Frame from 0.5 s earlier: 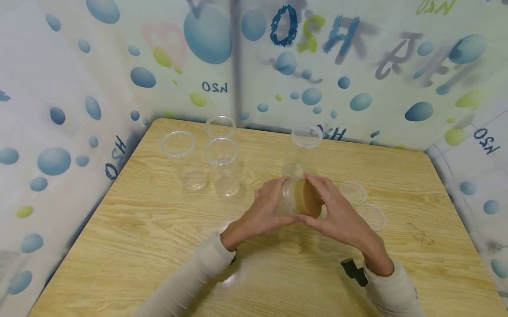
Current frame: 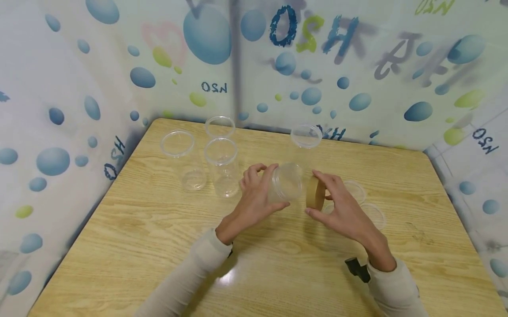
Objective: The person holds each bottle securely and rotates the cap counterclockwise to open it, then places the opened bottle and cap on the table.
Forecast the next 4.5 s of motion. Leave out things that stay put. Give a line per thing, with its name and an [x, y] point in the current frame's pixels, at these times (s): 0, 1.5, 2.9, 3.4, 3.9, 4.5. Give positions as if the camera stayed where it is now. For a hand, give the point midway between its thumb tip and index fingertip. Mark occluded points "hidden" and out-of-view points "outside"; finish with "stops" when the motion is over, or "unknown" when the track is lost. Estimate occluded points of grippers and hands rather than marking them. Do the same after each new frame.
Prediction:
short clear plastic jar: [283, 183] [266, 168] [259, 165] stops
left hand: [279, 186] [260, 168] [255, 163] [283, 155] [297, 150] [299, 152]
right hand: [306, 190] [320, 188] [319, 192] stops

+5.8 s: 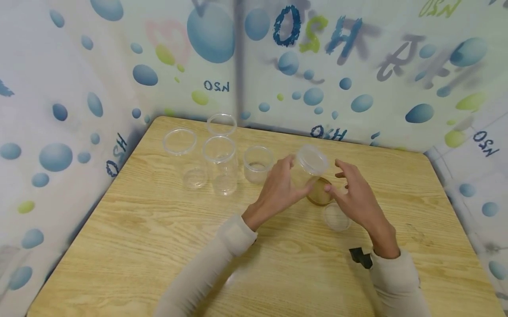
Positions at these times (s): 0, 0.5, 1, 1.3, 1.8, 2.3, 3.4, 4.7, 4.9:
tall clear plastic jar: [302, 175] [307, 183] stops
clear screw lid: [314, 159] [323, 171] [325, 175] [323, 174] [322, 172] [320, 171] [324, 175] stops
left hand: [300, 171] [306, 181] stops
right hand: [326, 172] [318, 169] stops

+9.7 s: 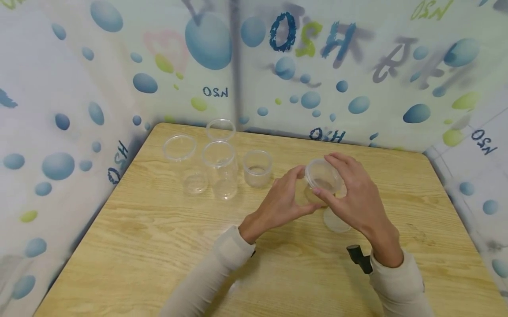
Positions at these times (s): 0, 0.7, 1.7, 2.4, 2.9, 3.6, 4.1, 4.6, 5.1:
tall clear plastic jar: [307, 188] [308, 189] [308, 189] [309, 189] [309, 188] [302, 184] [292, 183] [285, 185] [280, 186]
clear screw lid: [323, 177] [325, 178] [324, 177] [325, 178] [325, 176] [335, 172] [341, 168] [341, 168] [336, 171]
left hand: [310, 187] [311, 188] [310, 187] [310, 186] [310, 186] [301, 181] [292, 175] [286, 176] [281, 175]
right hand: [315, 173] [315, 177] [315, 176] [312, 175] [314, 175] [327, 165] [334, 163] stops

